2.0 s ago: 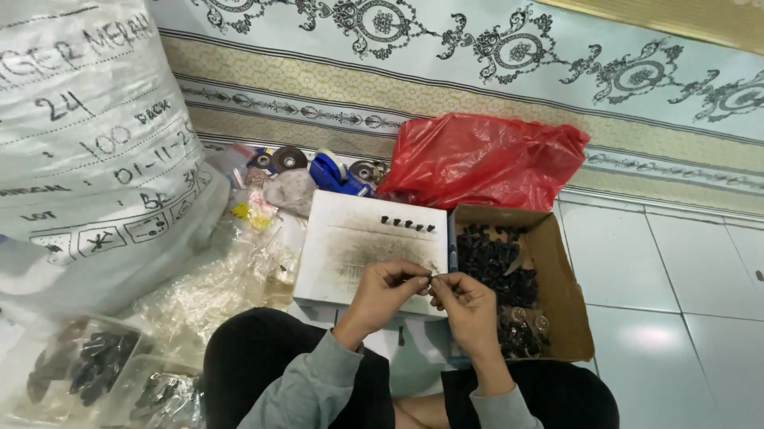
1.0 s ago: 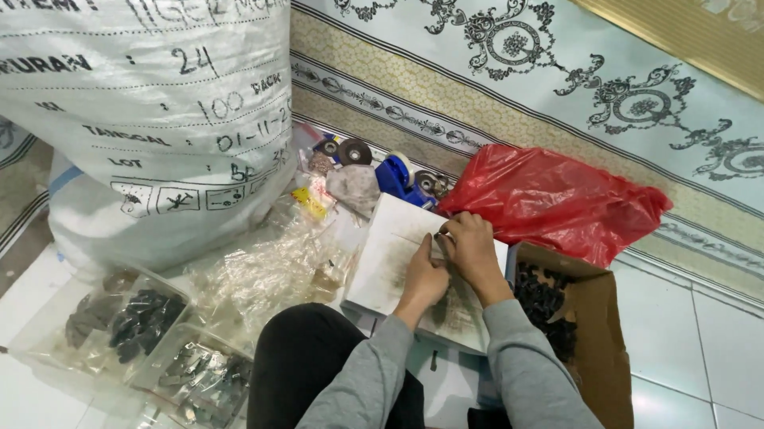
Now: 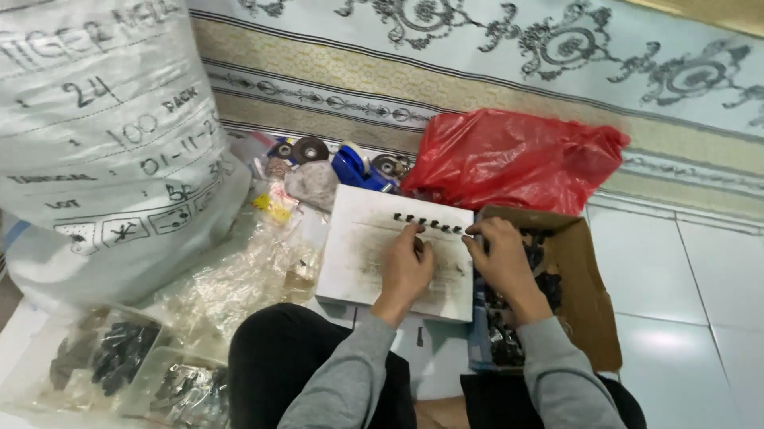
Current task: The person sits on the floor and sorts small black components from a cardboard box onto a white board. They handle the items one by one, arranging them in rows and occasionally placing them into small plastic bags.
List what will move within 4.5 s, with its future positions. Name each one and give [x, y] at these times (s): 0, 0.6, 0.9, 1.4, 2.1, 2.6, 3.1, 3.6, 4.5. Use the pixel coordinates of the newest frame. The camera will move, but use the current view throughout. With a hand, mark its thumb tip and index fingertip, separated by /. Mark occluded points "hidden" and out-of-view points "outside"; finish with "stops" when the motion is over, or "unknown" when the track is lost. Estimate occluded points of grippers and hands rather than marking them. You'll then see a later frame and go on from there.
small black component: hidden hidden hidden hidden hidden [487, 293] [457, 290] [437, 282] [385, 228]
left hand: [428, 244]/[424, 230] [498, 300]/[501, 302] [491, 292]/[493, 292] [510, 289]/[505, 284] [521, 289]/[518, 301] [490, 298]/[489, 288] [454, 292]/[457, 283] [434, 281]/[438, 274] [384, 253]/[375, 230]
right hand: [465, 239]/[467, 235] [512, 308]/[504, 294] [510, 302]/[506, 290] [518, 289]/[512, 293] [524, 297]/[518, 295] [514, 296]/[508, 293] [466, 289]/[463, 292] [442, 283]/[441, 283] [389, 229]/[389, 224]

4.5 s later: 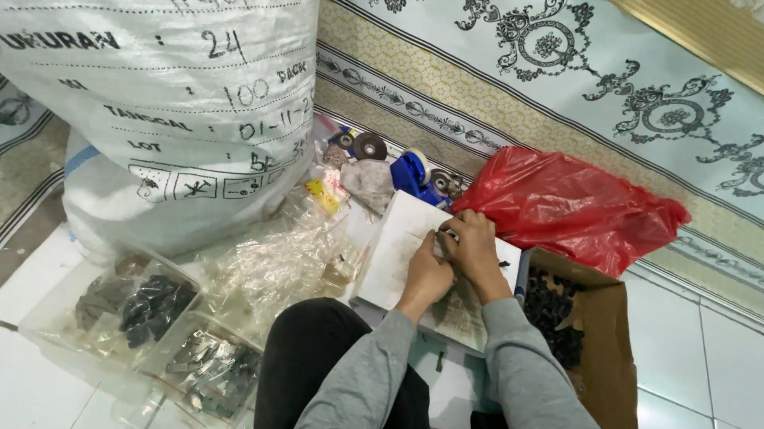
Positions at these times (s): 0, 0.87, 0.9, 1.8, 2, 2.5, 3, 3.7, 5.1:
small black component: hidden hidden hidden hidden hidden hidden hidden [565, 333] [531, 366]
left hand: [438, 259]/[429, 234] [511, 316]/[513, 305] [516, 326]/[519, 321] [537, 310]/[537, 311] [533, 309]/[531, 311] [544, 329]/[543, 325] [549, 340]/[546, 340] [558, 336]/[559, 324] [537, 359]/[538, 358]
right hand: [442, 236]/[444, 232] [565, 332]/[565, 325] [563, 342]/[563, 333] [557, 351]/[554, 335] [560, 349]/[555, 336] [549, 337]/[543, 329] [553, 347]/[544, 343] [580, 343]/[569, 341] [532, 358]/[522, 360]

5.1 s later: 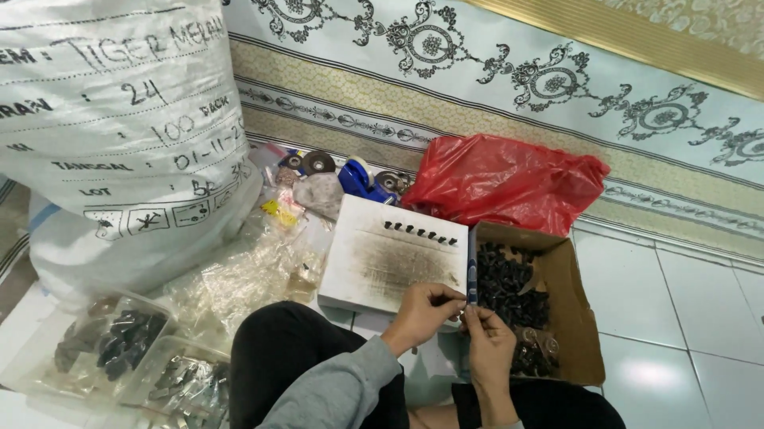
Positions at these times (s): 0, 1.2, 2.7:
small black component: [463, 310] [373, 223] [394, 225]
left hand: [465, 302]/[467, 302] [448, 359]/[450, 366] [507, 326]/[511, 322]
right hand: [469, 307]/[463, 311] [379, 222]/[380, 219] [515, 332]/[509, 324]

